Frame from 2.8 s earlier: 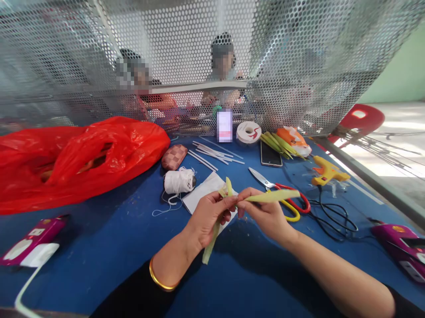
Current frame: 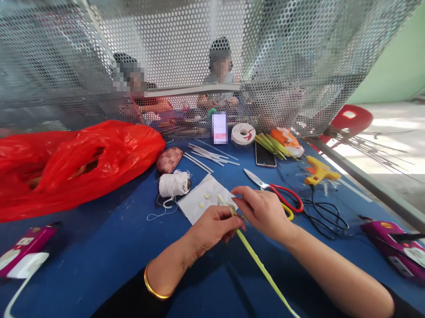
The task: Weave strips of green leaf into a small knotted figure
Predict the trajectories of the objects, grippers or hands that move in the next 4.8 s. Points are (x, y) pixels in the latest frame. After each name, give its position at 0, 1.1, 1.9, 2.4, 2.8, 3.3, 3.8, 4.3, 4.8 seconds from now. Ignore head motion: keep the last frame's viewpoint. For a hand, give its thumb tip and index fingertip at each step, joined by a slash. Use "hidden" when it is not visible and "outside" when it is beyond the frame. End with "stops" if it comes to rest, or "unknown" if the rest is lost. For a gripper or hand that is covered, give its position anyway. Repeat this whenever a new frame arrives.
woven green leaf strips: (233, 214) (225, 205) (225, 206) (226, 205) (225, 203) (222, 201) (224, 202) (225, 202) (233, 217)
left hand: (246, 219)/(245, 230) (229, 194)/(228, 206) (231, 202)/(227, 207) (230, 195)/(227, 203) (226, 195)/(228, 200) (235, 203)/(232, 199) (232, 200)/(227, 208) (227, 195)/(232, 201) (245, 218)/(243, 226)
right hand: (235, 198)/(232, 195) (227, 205)/(227, 211) (230, 208)/(231, 211) (229, 205)/(228, 204) (234, 208)/(229, 198) (234, 199)/(234, 204) (235, 199)/(237, 207) (233, 198)/(228, 192) (233, 199)/(233, 203)

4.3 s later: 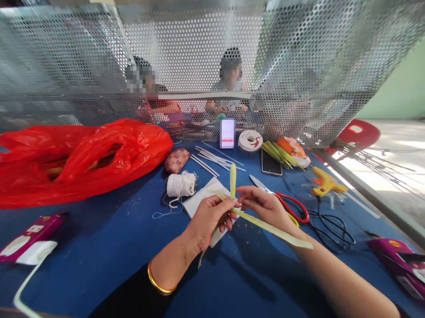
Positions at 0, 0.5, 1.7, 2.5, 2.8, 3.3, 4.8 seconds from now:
woven green leaf strips: (234, 206) (241, 221) (231, 203) (232, 204) (233, 202) (240, 211) (244, 221)
left hand: (237, 199)/(241, 206) (254, 223)/(251, 231) (238, 201)/(236, 200) (238, 201)/(236, 204) (238, 199)/(238, 200) (250, 212)/(251, 220) (256, 228)/(249, 244)
right hand: (242, 203)/(237, 197) (242, 203)/(241, 208) (228, 222)/(243, 237) (248, 198)/(247, 203) (251, 192)/(249, 197) (243, 199)/(244, 210) (237, 209)/(247, 218)

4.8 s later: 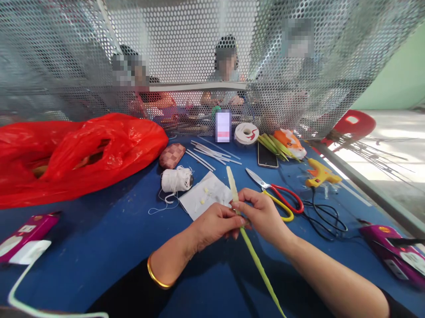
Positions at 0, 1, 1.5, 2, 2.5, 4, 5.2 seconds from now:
woven green leaf strips: (238, 214) (230, 201) (231, 204) (231, 206) (228, 199) (233, 204) (228, 200)
left hand: (250, 220)/(243, 235) (232, 194)/(228, 198) (234, 196)/(224, 201) (233, 196)/(224, 202) (228, 190)/(223, 196) (243, 204)/(242, 212) (237, 201)/(233, 203)
right hand: (231, 202)/(241, 210) (235, 195)/(234, 198) (229, 203)/(230, 201) (227, 207)/(229, 203) (231, 199)/(230, 200) (235, 195)/(235, 199) (234, 205)/(242, 216)

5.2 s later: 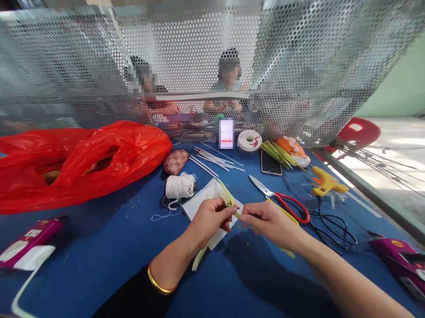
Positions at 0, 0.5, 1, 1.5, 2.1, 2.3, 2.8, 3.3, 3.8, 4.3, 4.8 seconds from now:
woven green leaf strips: (233, 208) (240, 216) (230, 203) (229, 204) (226, 199) (237, 208) (239, 212) (233, 204) (235, 206) (237, 214) (249, 203)
left hand: (242, 209)/(238, 211) (254, 228)/(255, 234) (221, 186)/(240, 203) (239, 202)/(235, 206) (230, 194)/(235, 195) (245, 211)/(246, 216) (241, 208)/(244, 216) (235, 201)/(238, 202) (241, 207)/(241, 209) (241, 207)/(240, 218) (238, 202)/(238, 201)
right hand: (239, 214)/(247, 225) (237, 212)/(240, 216) (258, 186)/(252, 184) (240, 215)/(253, 230) (251, 201)/(245, 196) (241, 202)/(236, 203) (257, 192)/(256, 190) (255, 191)/(253, 180) (239, 204)/(238, 201) (242, 205)/(244, 210) (262, 187)/(262, 188)

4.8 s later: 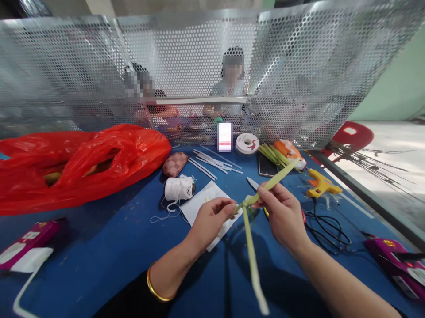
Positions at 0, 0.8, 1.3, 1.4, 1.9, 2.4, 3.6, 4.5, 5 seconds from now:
woven green leaf strips: (246, 204) (231, 203) (226, 201) (228, 201) (234, 206) (240, 202) (229, 208) stops
left hand: (235, 203)/(236, 202) (231, 198)/(231, 194) (229, 197)/(230, 199) (228, 196)/(232, 198) (232, 201)/(242, 208) (246, 215)/(248, 200) (230, 196)/(238, 194) (233, 203)/(236, 193) (235, 207)/(238, 200)
right hand: (258, 188)/(258, 190) (236, 215)/(235, 216) (235, 230)/(223, 227) (239, 214)/(233, 206) (236, 210)/(230, 196) (241, 202)/(238, 196) (229, 221)/(231, 222) (234, 214)/(239, 227) (236, 220)/(241, 229)

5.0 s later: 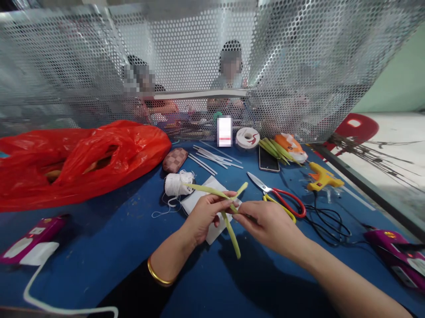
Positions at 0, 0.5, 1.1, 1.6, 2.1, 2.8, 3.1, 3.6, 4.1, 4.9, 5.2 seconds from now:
woven green leaf strips: (230, 204) (236, 208) (240, 223) (223, 208) (224, 208) (230, 209) (229, 208) (232, 212) (220, 199) (231, 205) (234, 209)
left hand: (235, 201)/(237, 195) (243, 215)/(246, 212) (248, 219)/(248, 219) (231, 202)/(227, 201) (230, 200)/(227, 198) (234, 201)/(233, 202) (232, 199)/(229, 199) (238, 203)/(236, 203) (218, 190)/(220, 187) (236, 200)/(234, 201) (241, 204)/(241, 206)
right hand: (236, 214)/(240, 223) (238, 203)/(239, 200) (242, 213)/(229, 212) (230, 231)/(222, 225) (217, 246)/(212, 243) (245, 191)/(247, 195) (241, 192)/(245, 197) (235, 201)/(236, 206) (249, 202)/(243, 193) (248, 215)/(239, 199) (246, 206)/(242, 192)

